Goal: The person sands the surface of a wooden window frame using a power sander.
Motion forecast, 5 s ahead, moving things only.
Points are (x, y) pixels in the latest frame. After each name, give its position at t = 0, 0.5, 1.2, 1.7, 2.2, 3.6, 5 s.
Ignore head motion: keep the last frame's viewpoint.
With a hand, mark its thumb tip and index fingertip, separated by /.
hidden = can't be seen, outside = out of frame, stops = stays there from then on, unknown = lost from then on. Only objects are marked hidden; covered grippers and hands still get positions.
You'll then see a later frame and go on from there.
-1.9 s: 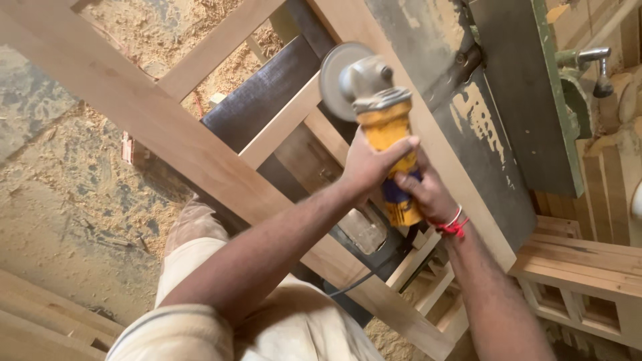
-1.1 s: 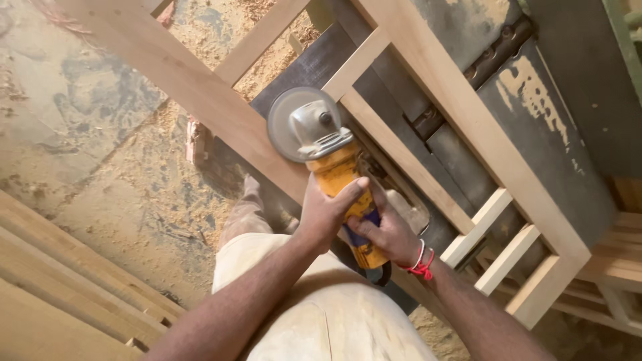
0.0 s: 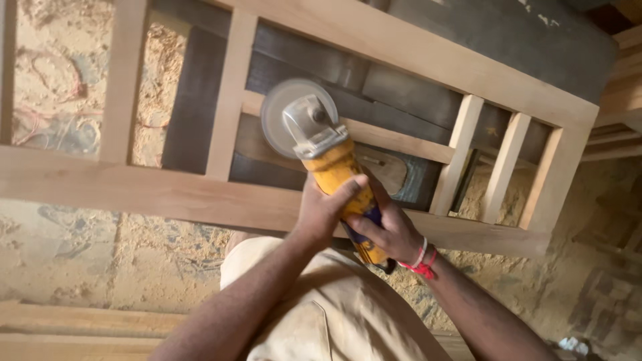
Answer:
yellow angle grinder with sanding disc: (332, 167) (416, 191) (498, 213) (373, 164) (152, 107) (488, 181) (371, 223)
left hand: (360, 177)/(353, 164) (446, 210)/(434, 195) (520, 238)/(496, 214) (398, 183)/(377, 163) (185, 126)/(193, 113) (518, 198)/(494, 181) (391, 239)/(380, 220)
right hand: (351, 218)/(355, 170) (425, 241)/(430, 198) (489, 256)/(495, 225) (376, 218)/(386, 181) (188, 177)/(209, 114) (498, 225)/(487, 194) (376, 270)/(386, 226)

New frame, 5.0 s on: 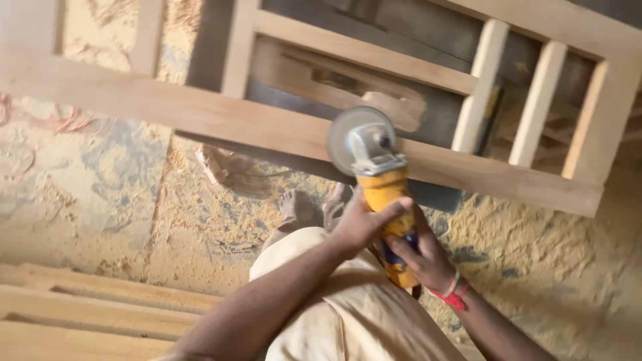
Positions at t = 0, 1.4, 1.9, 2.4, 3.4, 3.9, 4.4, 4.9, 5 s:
yellow angle grinder with sanding disc: (384, 191) outside (210, 98) (217, 144) (185, 141) outside (191, 98) (163, 191) (156, 180)
left hand: (403, 202)/(394, 188) outside (204, 92)/(205, 88) (209, 140)/(219, 136) (177, 125)/(196, 120) outside (185, 87)/(197, 85) (170, 181)/(183, 172) (167, 176)/(182, 166)
right hand: (391, 239)/(401, 196) (248, 18)/outside (241, 146)/(246, 112) (259, 178)/(261, 152) (230, 164)/(217, 118) (232, 23)/outside (234, 140)/(236, 119) (208, 216)/(203, 164) (191, 214)/(184, 155)

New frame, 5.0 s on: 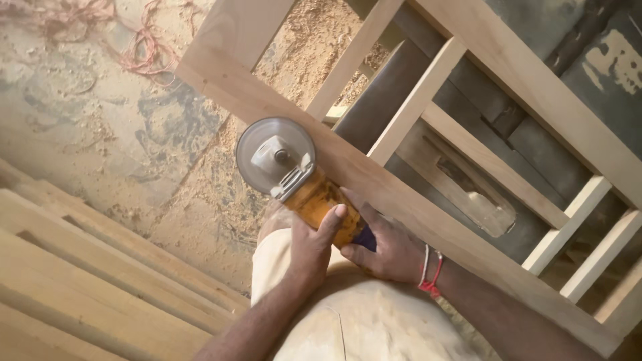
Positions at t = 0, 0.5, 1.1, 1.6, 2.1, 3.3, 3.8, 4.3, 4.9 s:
yellow angle grinder with sanding disc: (314, 198) (376, 57) (398, 28) (342, 85) (309, 177) outside (408, 4) (481, 74) outside
left hand: (340, 207)/(333, 191) (393, 66)/(389, 62) (421, 30)/(413, 31) (363, 93)/(353, 85) (327, 189)/(322, 172) outside (432, 10)/(428, 16) (508, 80)/(494, 86) outside
right hand: (342, 246)/(346, 186) (385, 117)/(397, 80) (402, 83)/(416, 45) (351, 143)/(361, 101) (323, 226)/(330, 179) (348, 16)/(353, 5) (411, 51)/(419, 27) (477, 116)/(481, 94) outside

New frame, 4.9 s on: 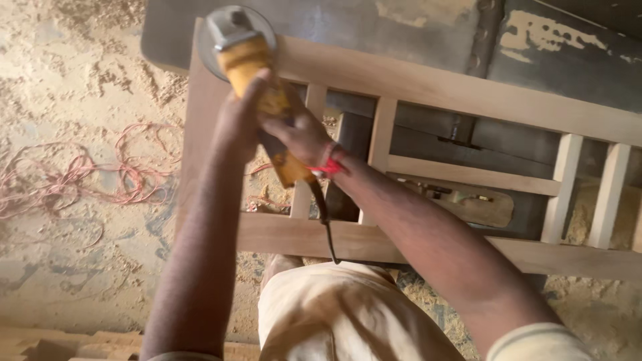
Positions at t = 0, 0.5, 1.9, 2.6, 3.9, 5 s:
yellow angle grinder with sanding disc: (251, 72) (238, 209) (343, 116) (338, 274) (430, 272) (353, 287)
left hand: (261, 76)/(269, 76) (251, 210)/(258, 194) (365, 121)/(363, 119) (362, 287)/(361, 274) (388, 350)/(354, 295) (373, 312)/(358, 281)
right hand: (264, 123)/(271, 81) (268, 247)/(272, 197) (361, 158)/(359, 123) (359, 319)/(361, 261) (439, 315)/(433, 275) (374, 330)/(372, 279)

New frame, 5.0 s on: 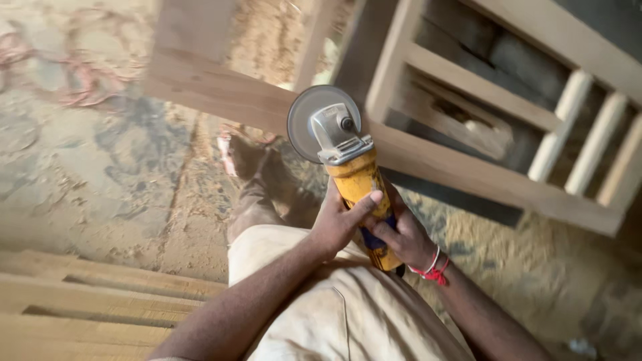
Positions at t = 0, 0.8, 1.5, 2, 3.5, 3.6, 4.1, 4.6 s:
yellow angle grinder with sanding disc: (356, 178) (523, 264) (482, 234) (399, 190) outside outside (324, 21) (303, 150)
left hand: (376, 197)/(362, 173) (547, 289)/(519, 259) (500, 255)/(479, 231) (413, 210)/(395, 184) (338, 102)/(319, 69) (333, 102)/(298, 32) (330, 174)/(281, 111) (323, 154)/(322, 142)
right hand: (370, 223)/(374, 179) (519, 301)/(518, 270) (477, 272)/(479, 242) (397, 237)/(413, 195) (347, 14)/outside outside (331, 73)/(336, 29) (325, 202)/(329, 138)

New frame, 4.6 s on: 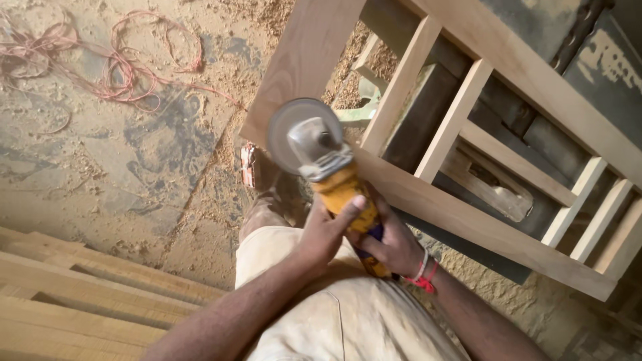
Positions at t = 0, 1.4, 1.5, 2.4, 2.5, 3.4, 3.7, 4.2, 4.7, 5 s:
yellow angle grinder with sanding disc: (339, 189) (401, 230) (417, 238) (540, 309) (556, 317) (500, 256) (385, 201) (278, 103) outside (437, 38)
left hand: (359, 199)/(355, 183) (421, 247)/(419, 234) (437, 259)/(433, 245) (568, 334)/(545, 318) (583, 344)/(559, 327) (526, 281)/(509, 261) (403, 216)/(399, 208) (289, 113)/(293, 110) outside (466, 35)/(456, 43)
right hand: (352, 236)/(360, 180) (410, 269)/(409, 231) (424, 278)/(423, 240) (538, 342)/(533, 311) (554, 351)/(546, 319) (492, 296)/(493, 265) (399, 248)/(394, 220) (301, 158)/(308, 110) (383, 20)/outside (448, 82)/(438, 58)

